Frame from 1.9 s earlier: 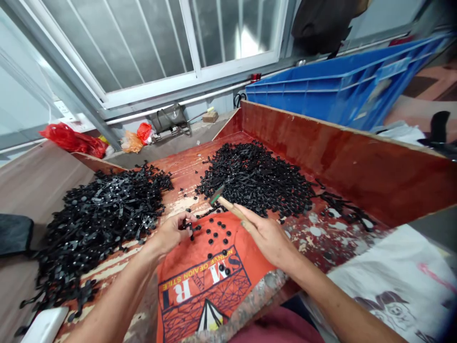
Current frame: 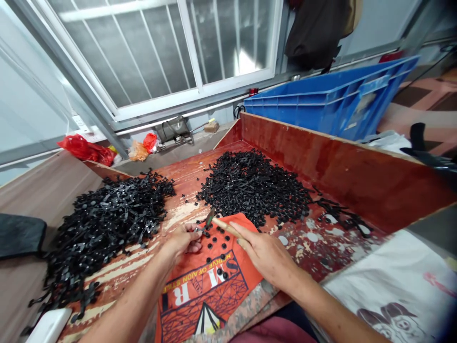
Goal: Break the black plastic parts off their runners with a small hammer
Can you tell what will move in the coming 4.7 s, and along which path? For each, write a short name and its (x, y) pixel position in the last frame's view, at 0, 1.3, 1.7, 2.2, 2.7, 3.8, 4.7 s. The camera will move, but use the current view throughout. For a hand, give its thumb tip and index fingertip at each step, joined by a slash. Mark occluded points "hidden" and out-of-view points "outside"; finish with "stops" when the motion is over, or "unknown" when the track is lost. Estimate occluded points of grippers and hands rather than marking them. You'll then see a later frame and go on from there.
small wooden-handled hammer: (236, 233) (231, 240) (237, 229) (239, 236) (230, 246) (232, 239) (248, 237)
left hand: (206, 232)/(202, 231) (202, 234)/(201, 233) (199, 232)/(198, 228) (201, 235)/(200, 232) (202, 234)/(199, 233) (192, 245)/(194, 245) (205, 222)/(202, 231)
right hand: (243, 239)/(229, 221) (236, 246)/(223, 226) (244, 236)/(232, 218) (245, 243)/(231, 224) (236, 247)/(221, 228) (235, 241)/(218, 227) (254, 242)/(240, 224)

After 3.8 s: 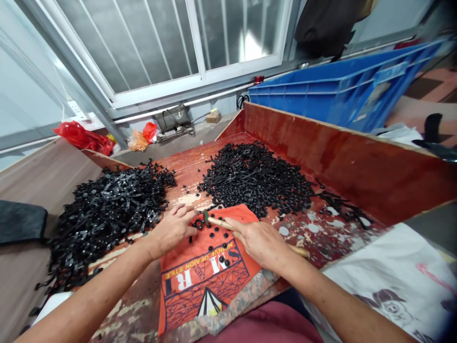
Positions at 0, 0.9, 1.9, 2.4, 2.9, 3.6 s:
small wooden-handled hammer: (234, 229) (251, 227) (249, 225) (242, 210) (238, 212) (243, 214)
bunch of black plastic runners with parts: (196, 226) (206, 219) stops
left hand: (194, 234)/(196, 234) (207, 213)/(204, 221) (207, 216)/(208, 223) (206, 213)/(204, 223) stops
right hand: (238, 231)/(221, 217) (257, 232)/(243, 215) (255, 230)/(242, 214) (247, 215)/(238, 202) (241, 220)/(232, 204) (248, 219)/(240, 204)

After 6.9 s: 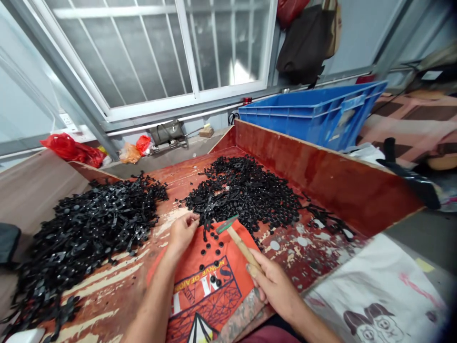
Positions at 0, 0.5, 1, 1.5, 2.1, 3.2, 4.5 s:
small wooden-handled hammer: (246, 252) (247, 254) (247, 255) (249, 257) (249, 255) hidden (261, 281)
bunch of black plastic runners with parts: (203, 221) (208, 225) (207, 227) (199, 238) (200, 233) (215, 280) (225, 334)
left hand: (199, 221)/(198, 222) (204, 231)/(207, 219) (207, 227)/(205, 223) (196, 239)/(196, 234) (195, 233)/(192, 234) (215, 277)/(204, 251) (228, 316)/(237, 313)

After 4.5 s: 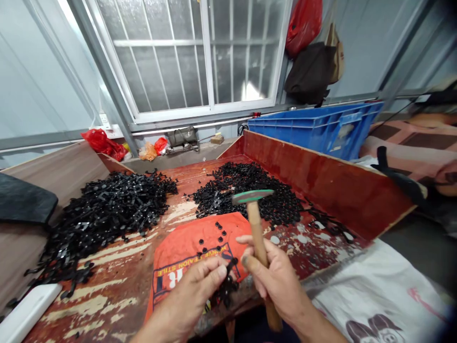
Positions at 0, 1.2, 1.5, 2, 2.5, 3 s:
small wooden-handled hammer: (259, 245) (245, 249) (258, 259) stops
bunch of black plastic runners with parts: (226, 279) (183, 276) (175, 267) (187, 244) (185, 243) (184, 252)
left hand: (230, 263)/(237, 270) (202, 254)/(199, 267) (195, 242)/(188, 257) (201, 249)/(196, 250) (192, 245)/(187, 250) (188, 246)/(180, 259)
right hand: (243, 252)/(241, 247) (241, 262)/(237, 266) (255, 270)/(259, 282) (256, 269)/(250, 268) (256, 271)/(255, 278) (255, 273)/(257, 281)

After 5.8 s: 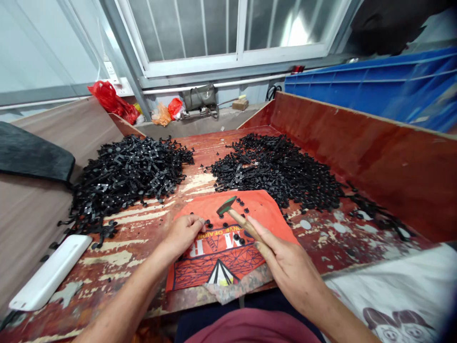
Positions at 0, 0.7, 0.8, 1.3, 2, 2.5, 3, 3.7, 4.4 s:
small wooden-handled hammer: (253, 232) (239, 235) (242, 231) (237, 238) (250, 234) (239, 237) (241, 237) (278, 236) (263, 219)
bunch of black plastic runners with parts: (201, 227) (202, 224) (203, 225) (200, 228) (224, 225) (229, 245) (230, 242) (216, 213) (214, 217)
left hand: (202, 222)/(203, 232) (207, 222)/(202, 234) (207, 222)/(202, 233) (207, 222)/(203, 233) (231, 222)/(224, 206) (230, 239)/(218, 237) (239, 239)/(231, 228) (222, 212)/(217, 207) (221, 211)/(217, 209)
right hand: (261, 243)/(248, 218) (253, 245)/(237, 221) (252, 243)/(237, 218) (247, 244)/(232, 220) (247, 252)/(245, 246) (248, 252)/(244, 254) (243, 251)/(235, 246) (279, 249)/(276, 252) (270, 228)/(255, 202)

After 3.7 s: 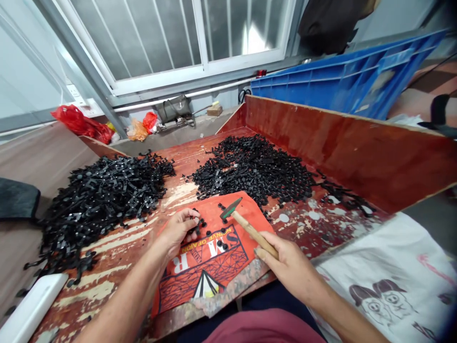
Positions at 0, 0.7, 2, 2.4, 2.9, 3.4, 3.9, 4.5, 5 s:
small wooden-handled hammer: (256, 235) (236, 223) (237, 226) (230, 229) (233, 216) (241, 223) (245, 234) (250, 233) (239, 240)
bunch of black plastic runners with parts: (196, 224) (195, 228) (197, 228) (195, 230) (194, 229) (195, 227) (199, 231) stops
right hand: (258, 249)/(257, 252) (244, 230)/(227, 208) (245, 233)/(229, 213) (239, 233)/(222, 211) (238, 229)/(220, 207) (248, 230)/(233, 208) (253, 241)/(238, 219) (253, 242)/(238, 217) (249, 247)/(232, 224)

